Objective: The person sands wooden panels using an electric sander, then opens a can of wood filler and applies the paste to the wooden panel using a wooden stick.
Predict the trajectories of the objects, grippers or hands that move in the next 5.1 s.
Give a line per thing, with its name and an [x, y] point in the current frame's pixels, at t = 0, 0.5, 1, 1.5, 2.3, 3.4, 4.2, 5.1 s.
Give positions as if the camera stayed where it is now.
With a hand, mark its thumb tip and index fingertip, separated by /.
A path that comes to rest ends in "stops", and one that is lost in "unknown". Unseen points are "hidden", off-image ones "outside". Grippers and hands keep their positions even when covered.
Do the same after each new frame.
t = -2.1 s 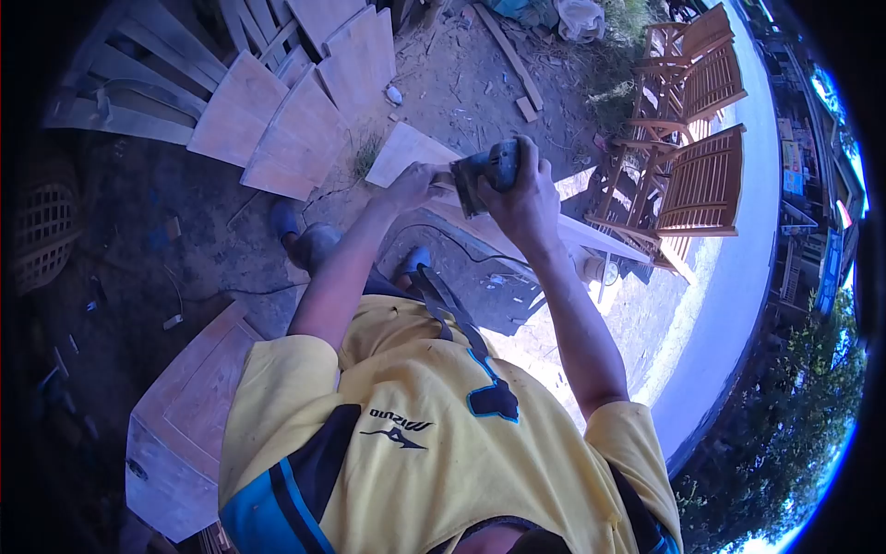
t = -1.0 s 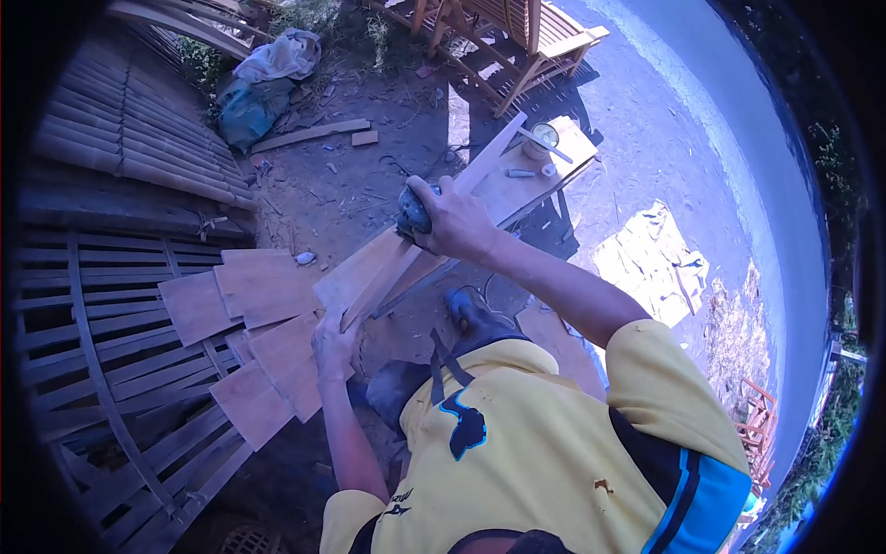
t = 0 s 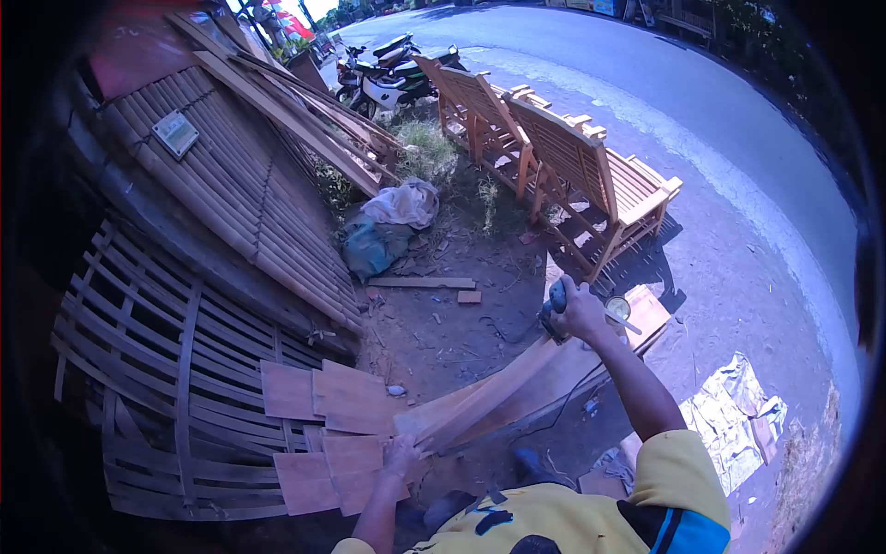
blue electric palm sander: [555, 310] [627, 409] [627, 481] [622, 454] [620, 462] [614, 470] [630, 495] [589, 452]
framed wooden cabinet door with hinge holes: [491, 395] [517, 375] [519, 376] [533, 352] [504, 379] [489, 409] [474, 474] [463, 437]
left hand: [429, 442]/[416, 437] [512, 377]/[509, 358] [533, 344]/[528, 333] [472, 376]/[461, 371] [446, 404]/[433, 386] [352, 430]/[390, 419] [424, 509]/[427, 501] [378, 481]/[392, 491]
right hand: [552, 314]/[565, 277] [630, 407]/[655, 393] [632, 479]/[656, 476] [624, 453]/[650, 445] [620, 456]/[644, 442] [616, 464]/[639, 453] [628, 489]/[650, 471] [591, 455]/[600, 428]

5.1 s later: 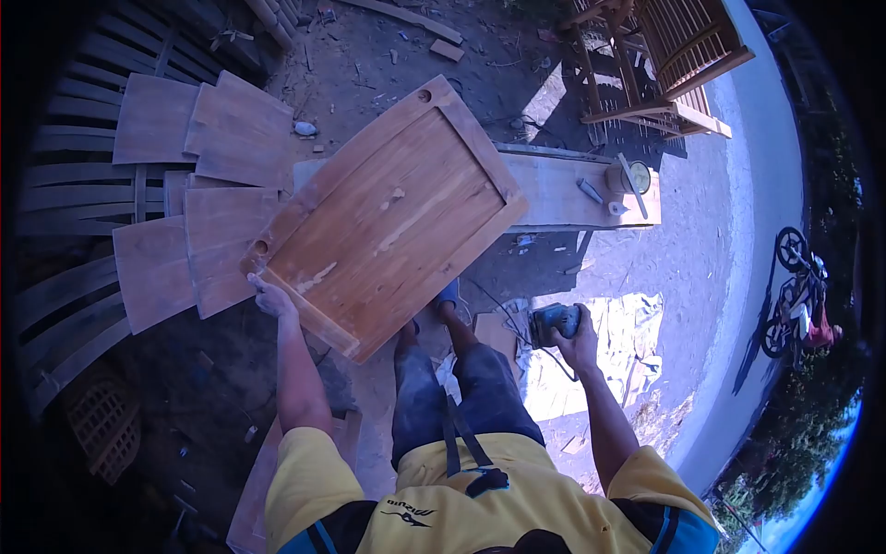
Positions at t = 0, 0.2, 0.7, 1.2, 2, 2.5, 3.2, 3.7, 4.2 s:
blue electric palm sander: [552, 324] [544, 322] [522, 298] [520, 231] [506, 164] [502, 145] [505, 204] [504, 145] [518, 266]
framed wooden cabinet door with hinge holes: [383, 222] [383, 203] [389, 213] [397, 215] [399, 209] [401, 206] [418, 205] stops
left hand: [250, 271]/[267, 284] [248, 224]/[257, 236] [259, 190]/[266, 211] [297, 181]/[273, 178] unknown
right hand: [555, 331]/[579, 303] [545, 329]/[571, 304] [523, 307]/[550, 282] [517, 240]/[544, 217] [501, 168]/[527, 146] [499, 149]/[526, 127] [500, 214]/[524, 187] [501, 150]/[527, 129] [513, 279]/[539, 258]

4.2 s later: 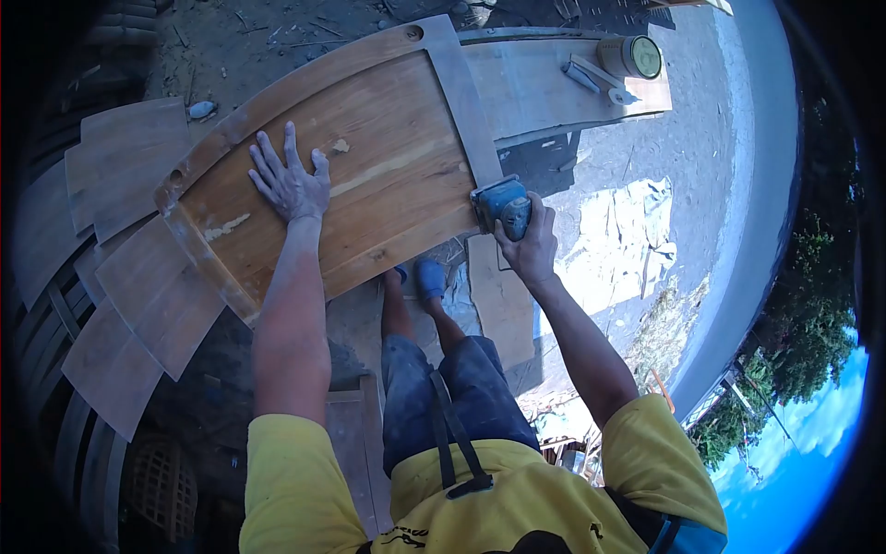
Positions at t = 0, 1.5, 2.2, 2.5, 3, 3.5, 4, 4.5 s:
blue electric palm sander: [503, 206] [550, 273] [550, 303] [550, 308] [570, 175] [549, 103] [555, 123] outside
framed wooden cabinet door with hinge holes: [336, 170] [345, 164] [385, 137] [387, 105] [398, 117] [384, 108] [384, 106] [374, 106]
left hand: [316, 149]/[289, 120] [331, 106]/[290, 68] [367, 35]/[331, 25] [381, 9]/outside [389, 101]/[382, 61] [383, 105]/[368, 63] stops
right hand: [498, 224]/[530, 190] [565, 273]/[579, 273] [560, 304]/[576, 306] [558, 309]/[573, 310] [564, 188]/[603, 163] [549, 116]/[578, 84] [553, 137]/[579, 101] outside

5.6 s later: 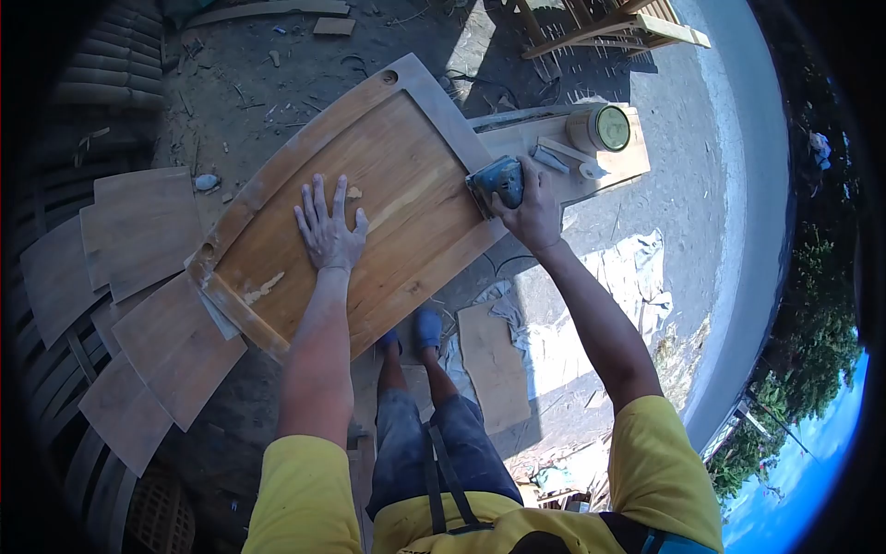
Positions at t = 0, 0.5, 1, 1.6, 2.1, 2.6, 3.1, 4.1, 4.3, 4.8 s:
blue electric palm sander: [496, 184] [423, 59] [457, 111] [431, 88] [481, 181] [412, 70] [224, 193] [401, 65] [322, 109] [250, 164]
framed wooden cabinet door with hinge holes: [360, 215] [375, 224] [370, 200] [352, 216] [333, 220] [331, 233] [332, 236] hidden hidden [328, 227]
left hand: [357, 212]/[342, 175] [351, 210]/[342, 174] [354, 218]/[337, 178] [361, 216]/[341, 179] [358, 213]/[339, 177] [341, 248]/[320, 214] [346, 253]/[324, 220] unknown
right hand: [497, 196]/[520, 155] [416, 85]/[445, 36] [449, 128]/[483, 81] [425, 104]/[452, 56] [483, 190]/[506, 147] [406, 68]/[438, 28] [231, 213]/[220, 157] [393, 61]/[423, 21] [319, 113]/[333, 63] [256, 187]/[245, 134]

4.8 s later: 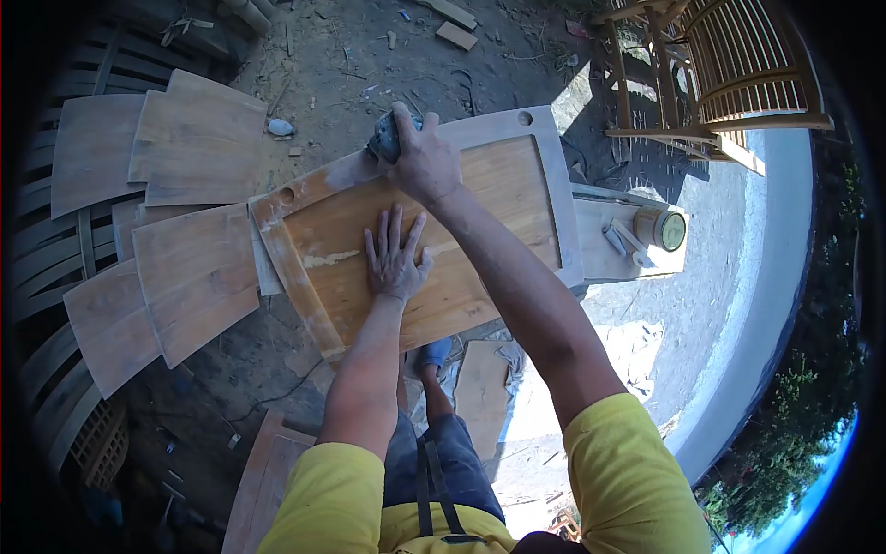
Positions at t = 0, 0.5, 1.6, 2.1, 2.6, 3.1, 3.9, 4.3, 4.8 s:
blue electric palm sander: [389, 138] [543, 107] [317, 184] [267, 218] [239, 224] [355, 157] [418, 132] [520, 106] [567, 159]
framed wooden cabinet door with hinge holes: [422, 229] [412, 238] [385, 245] [380, 255] [385, 258] [398, 243] [419, 236] stops
left hand: [426, 250]/[420, 211] [425, 252]/[420, 212] [424, 248]/[413, 215] [419, 249]/[409, 217] [417, 247]/[398, 218] [426, 247]/[417, 213] stops
right hand: [384, 163]/[398, 108] [540, 100]/[578, 78] [320, 189]/[310, 138] [280, 224]/[249, 188] [243, 233]/[222, 189] [349, 160]/[369, 109] [413, 150]/[430, 96] [516, 109]/[542, 72] [566, 165]/[589, 128]

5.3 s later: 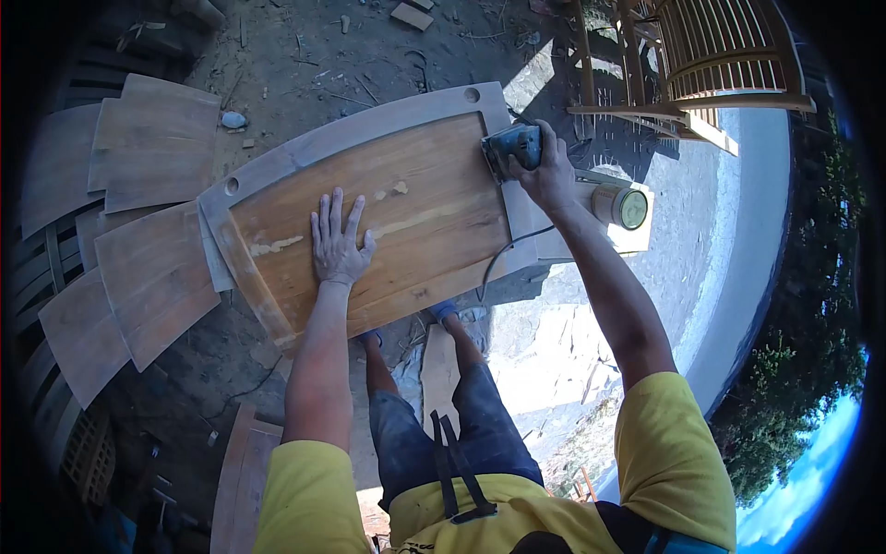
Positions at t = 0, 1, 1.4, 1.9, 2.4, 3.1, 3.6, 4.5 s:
blue electric palm sander: [512, 150] [514, 164] [533, 270] [527, 266] [497, 276] [501, 278] [385, 332] [427, 311]
framed wooden cabinet door with hinge holes: [372, 218] [387, 212] [384, 219] [371, 224] [370, 226] [362, 215] [353, 220] [347, 229]
right hand: [511, 159]/[538, 121] [508, 173]/[538, 134] [529, 280]/[563, 255] [525, 267]/[564, 247] [495, 277]/[534, 255] [498, 279]/[534, 262] [373, 339]/[396, 310] [426, 314]/[454, 290]

